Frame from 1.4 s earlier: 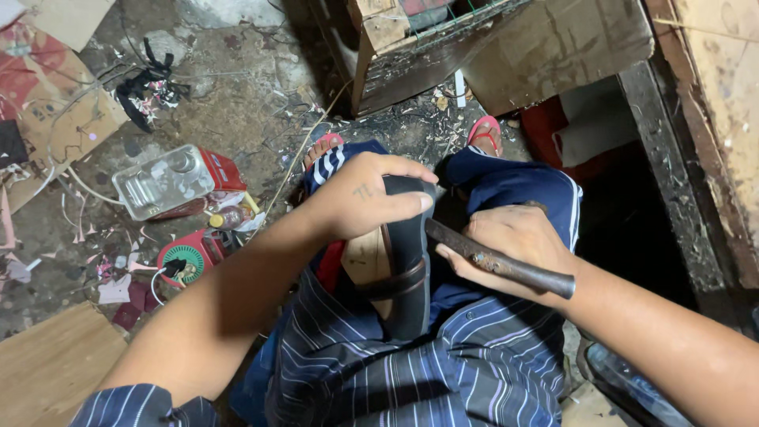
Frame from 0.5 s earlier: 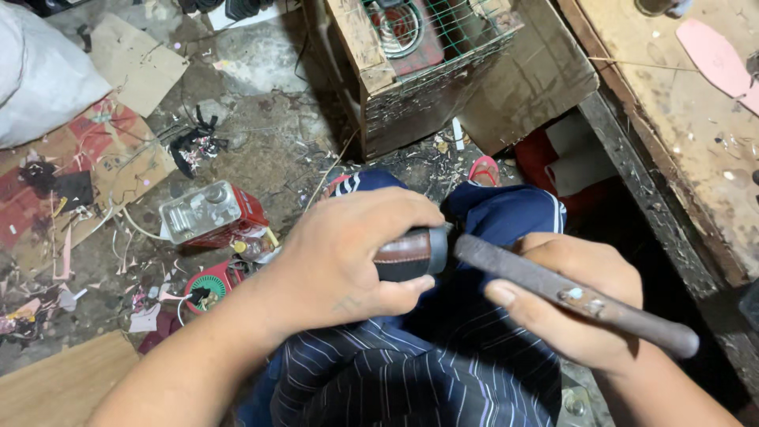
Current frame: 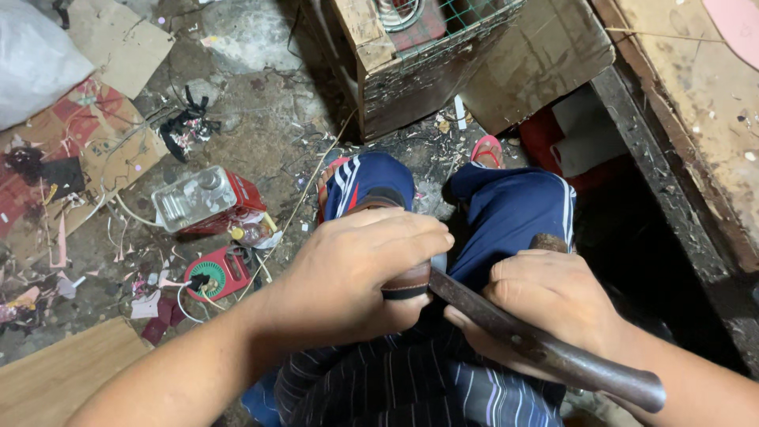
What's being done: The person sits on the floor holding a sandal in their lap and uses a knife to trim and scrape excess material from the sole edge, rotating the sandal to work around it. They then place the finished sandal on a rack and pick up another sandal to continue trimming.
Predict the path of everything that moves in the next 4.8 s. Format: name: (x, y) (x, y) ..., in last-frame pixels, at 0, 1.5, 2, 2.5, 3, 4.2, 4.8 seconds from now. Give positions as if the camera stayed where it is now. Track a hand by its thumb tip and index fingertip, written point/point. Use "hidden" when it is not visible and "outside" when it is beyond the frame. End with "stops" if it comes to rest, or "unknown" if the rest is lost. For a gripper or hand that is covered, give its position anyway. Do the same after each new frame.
cobbler's hammer with wooden handle: (540, 344) (459, 295) (510, 324) (464, 313) (449, 231) (454, 304) (448, 292)
black strap shoe with ribbed sole: (406, 267) (361, 231) (356, 224) (363, 261) (376, 268) (381, 264) (384, 259)
left hand: (419, 294)/(445, 239) (362, 263)/(375, 243) (340, 249)/(374, 234) (324, 196)/(313, 172) (363, 196)/(333, 180) (378, 181)/(374, 183) (385, 176)/(379, 179)
right hand: (455, 315)/(504, 319) (410, 289)/(430, 294) (455, 327)/(483, 328) (428, 330)/(435, 297) (431, 246)/(429, 244) (414, 299)/(444, 291) (414, 276)/(438, 278)

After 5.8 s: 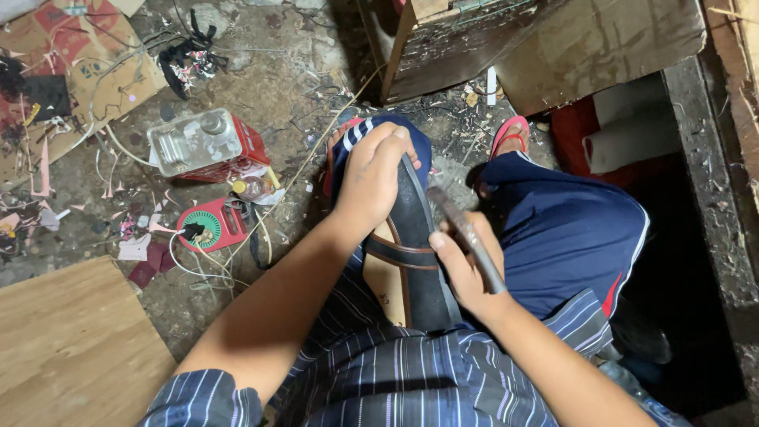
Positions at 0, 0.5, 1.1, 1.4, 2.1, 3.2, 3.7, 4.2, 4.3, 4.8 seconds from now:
cobbler's hammer with wooden handle: (468, 240) (495, 146) (466, 191) (498, 296) (530, 263) (499, 166) (499, 115) (608, 246) (608, 351) (673, 248)
black strap shoe with ribbed sole: (409, 243) (417, 244) (417, 243) (408, 243) (413, 252) (414, 230) (427, 247) (466, 209) (466, 224) (496, 227)
left hand: (399, 133)/(411, 157) (397, 121)/(422, 150) (404, 123)/(417, 143) (405, 129)/(412, 154) (399, 153)/(405, 153) (401, 121)/(418, 142) (423, 146)/(432, 138) (482, 255)/(496, 157) (481, 259)/(496, 164) (515, 267)/(523, 183)
right hand: (434, 234)/(444, 218) (441, 132)/(455, 135) (426, 183)/(452, 195) (455, 285)/(488, 292) (494, 285)/(499, 266) (436, 180)/(465, 177) (441, 138)/(449, 158) (542, 245)/(541, 246) (514, 295)/(556, 297) (579, 249)/(596, 241)

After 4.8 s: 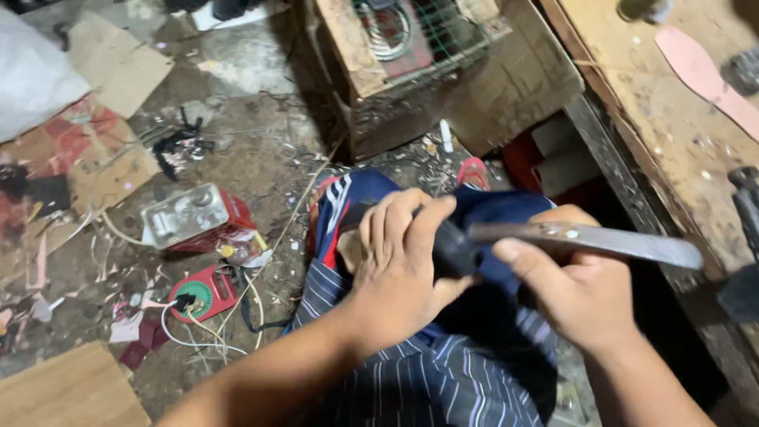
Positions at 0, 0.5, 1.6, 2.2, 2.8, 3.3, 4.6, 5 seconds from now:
cobbler's hammer with wooden handle: (575, 241) (553, 320) (502, 262) (692, 267) (630, 322) (467, 253) (540, 274) (515, 354)
black strap shoe with ribbed sole: (433, 243) (404, 249) (421, 239) (431, 225) (440, 220) (440, 221) (450, 217) (457, 241)
left hand: (459, 277)/(441, 204) (413, 285)/(424, 231) (450, 235)/(455, 198) (388, 214)/(373, 198) (398, 200)/(378, 189) (403, 207)/(384, 193) (412, 247)/(403, 196) (425, 246)/(414, 224)
right hand: (507, 254)/(521, 246) (514, 343)/(518, 333) (502, 301)/(510, 292) (562, 317)/(552, 312) (489, 308)/(506, 307) (470, 281)/(497, 280) (532, 348)/(526, 346) (526, 412)/(531, 416)

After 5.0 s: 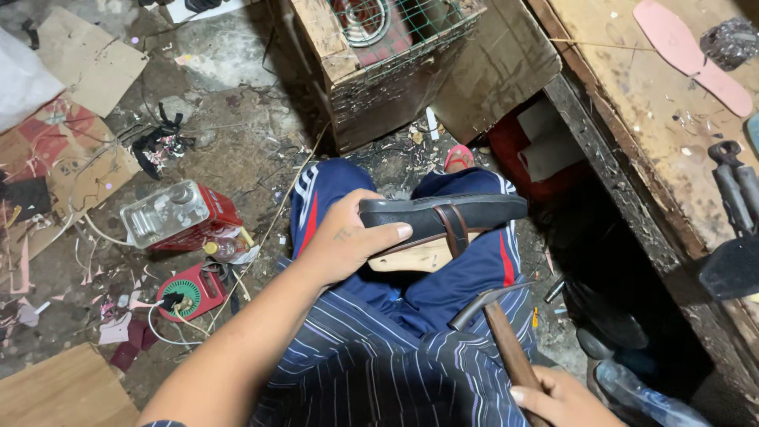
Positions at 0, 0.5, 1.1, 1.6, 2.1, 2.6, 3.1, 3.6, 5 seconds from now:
black strap shoe with ribbed sole: (436, 225) (445, 234) (434, 232) (453, 246) (470, 247) (399, 224) (397, 240) (420, 275) (361, 252)
left hand: (403, 231)/(393, 210) (400, 246)/(394, 214) (386, 243)/(379, 217) (406, 283)/(400, 268) (416, 313)/(425, 250) (421, 271)/(402, 207) (431, 292)/(425, 248) (429, 301)/(390, 228) (346, 193)/(395, 221)
right hand: (516, 395)/(521, 399) (506, 383)/(519, 395) (526, 361)/(551, 362) (454, 298)/(470, 260) (482, 309)/(472, 261) (417, 318)/(437, 264) (444, 290)/(454, 274) (454, 284)/(462, 285) (436, 316)/(441, 302)

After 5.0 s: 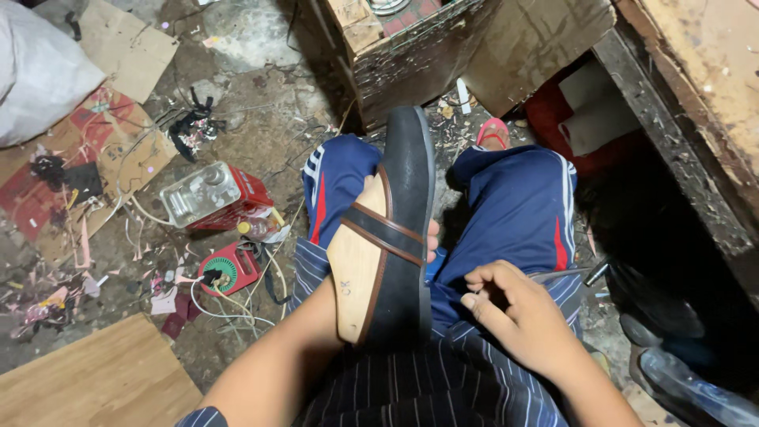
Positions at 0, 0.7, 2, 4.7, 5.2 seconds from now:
black strap shoe with ribbed sole: (389, 231) (404, 226) (451, 278) outside hidden
left hand: (373, 171)/(425, 199) (367, 198)/(412, 184) (460, 297)/(479, 199) (531, 206)/(525, 193) (527, 196)/(490, 97)
right hand: (469, 299)/(473, 284) (477, 290)/(479, 282) (464, 315)/(494, 246) unknown

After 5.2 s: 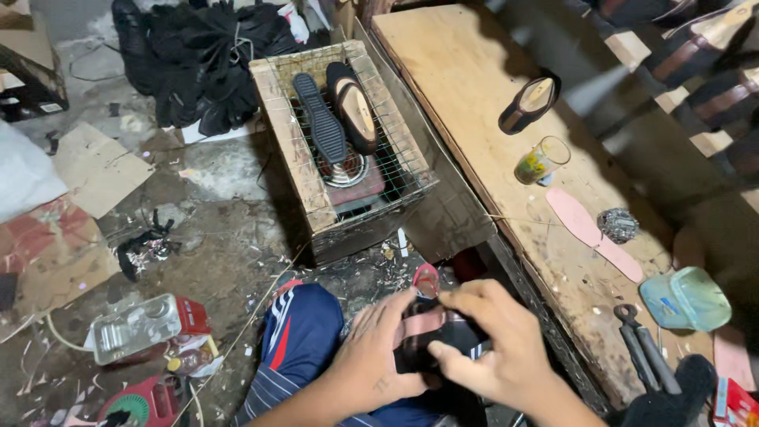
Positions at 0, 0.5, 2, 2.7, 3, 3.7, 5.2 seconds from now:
black strap shoe with pink underside: (436, 336) (433, 280) (340, 298) (302, 309) (271, 338) (275, 328) (270, 356)
black rubber sole: (319, 117) (319, 117) (317, 116) (428, 285) (488, 384) (452, 381) (454, 385)
black rubber sole: (676, 397) (676, 397) (676, 397) (676, 397) (676, 397) (676, 397) (604, 375)
left hand: (429, 372)/(403, 293) (406, 254)/(401, 246) (320, 298)/(350, 315) (296, 277)/(341, 286) (282, 308)/(307, 314) (214, 311)/(220, 284) (225, 309)/(251, 292)
right hand: (442, 344)/(458, 287) (432, 352)/(427, 319) (329, 163)/(344, 135) (492, 275)/(483, 264) (569, 368)/(552, 359) (515, 382)/(512, 369) (659, 344)/(659, 322)

